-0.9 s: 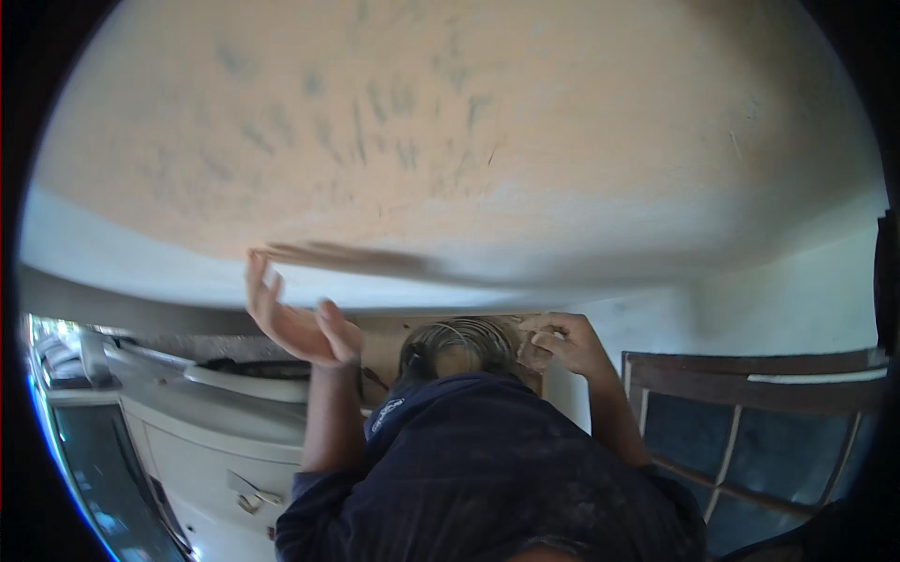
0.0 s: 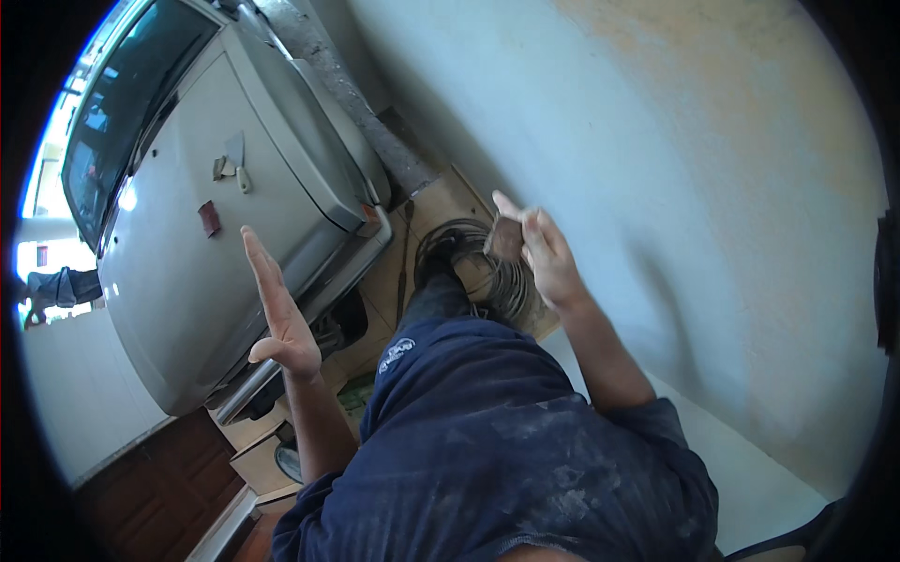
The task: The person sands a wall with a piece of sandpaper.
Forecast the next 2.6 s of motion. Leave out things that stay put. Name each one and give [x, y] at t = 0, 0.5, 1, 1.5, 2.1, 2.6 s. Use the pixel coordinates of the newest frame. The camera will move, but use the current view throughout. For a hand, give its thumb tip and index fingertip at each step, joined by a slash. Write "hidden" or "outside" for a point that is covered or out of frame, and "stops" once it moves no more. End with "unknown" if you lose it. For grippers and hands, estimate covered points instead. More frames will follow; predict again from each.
small brown folded sandpaper: [505, 239] [630, 292] [505, 480] [640, 364] [568, 229] [595, 442]
left hand: [254, 368]/[245, 234] [544, 295]/[633, 205] [616, 350]/[665, 385] [569, 282]/[670, 230] [379, 250]/[428, 91] [543, 251]/[674, 290]
right hand: [530, 212]/[514, 230] [656, 298]/[635, 294] [499, 505]/[514, 489] [659, 384]/[645, 379] [578, 242]/[590, 241] [591, 461]/[586, 460]

